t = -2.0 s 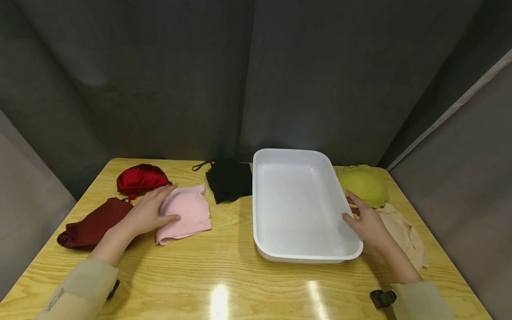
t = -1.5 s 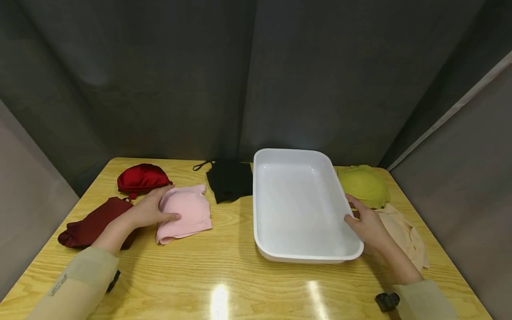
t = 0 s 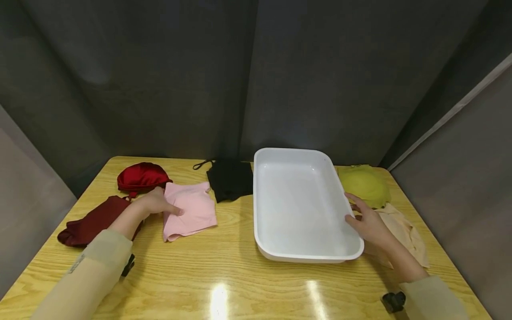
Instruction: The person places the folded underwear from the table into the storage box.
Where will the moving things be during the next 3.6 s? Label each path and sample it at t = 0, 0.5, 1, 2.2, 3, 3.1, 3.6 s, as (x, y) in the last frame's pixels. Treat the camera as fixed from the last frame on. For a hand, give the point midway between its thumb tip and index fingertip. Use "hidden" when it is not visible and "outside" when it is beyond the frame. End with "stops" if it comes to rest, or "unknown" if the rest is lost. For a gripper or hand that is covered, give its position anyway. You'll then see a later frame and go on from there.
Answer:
folded pink bra: (189, 210) (190, 204) (193, 200) (191, 198) (199, 190) (201, 190) (210, 181)
left hand: (185, 201) (188, 197) (186, 189) (187, 185) (193, 175) (195, 174) (202, 165)

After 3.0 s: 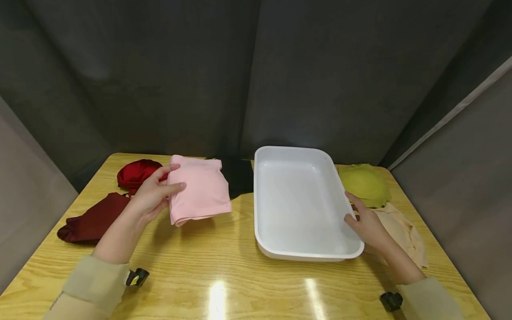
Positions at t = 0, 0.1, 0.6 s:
folded pink bra: (199, 188) (201, 188) (210, 179)
left hand: (193, 173) (195, 172) (202, 164)

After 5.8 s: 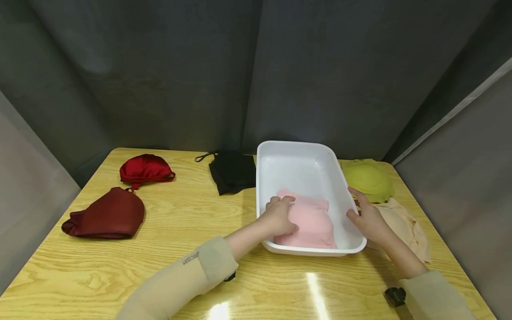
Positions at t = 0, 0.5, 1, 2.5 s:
left hand: (303, 211) (301, 207) (293, 201) (226, 184)

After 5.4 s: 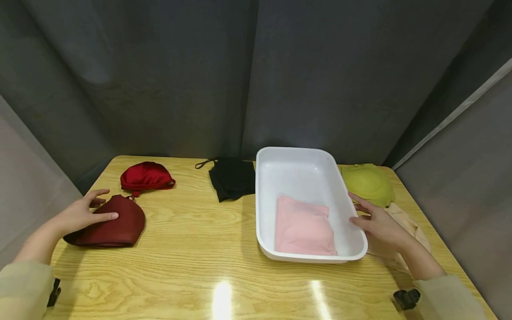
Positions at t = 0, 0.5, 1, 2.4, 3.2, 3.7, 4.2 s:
folded maroon bra: (109, 222) (109, 223) (109, 223) (115, 210) (132, 200) (141, 189) (152, 180)
left hand: (125, 201) (125, 203) (127, 201) (128, 190) (139, 184) (147, 172) (157, 163)

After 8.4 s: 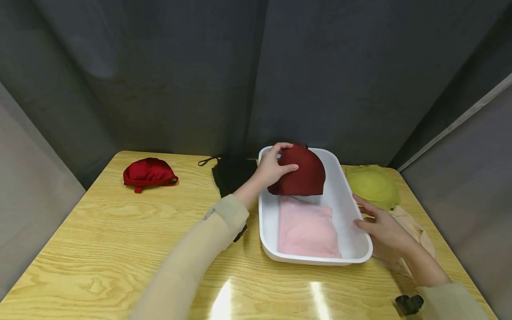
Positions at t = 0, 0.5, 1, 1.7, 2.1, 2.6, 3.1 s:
left hand: (301, 156) (302, 162) (303, 166) (301, 170) (302, 168) (302, 163) (297, 158)

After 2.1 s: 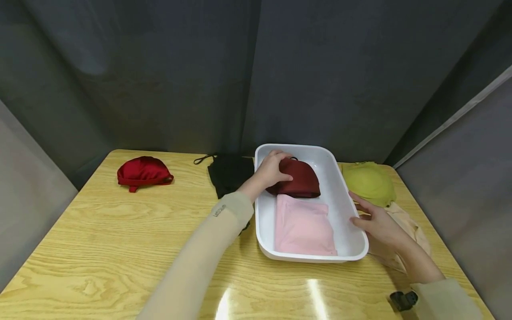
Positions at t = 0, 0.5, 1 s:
left hand: (299, 166) (298, 161) (293, 156)

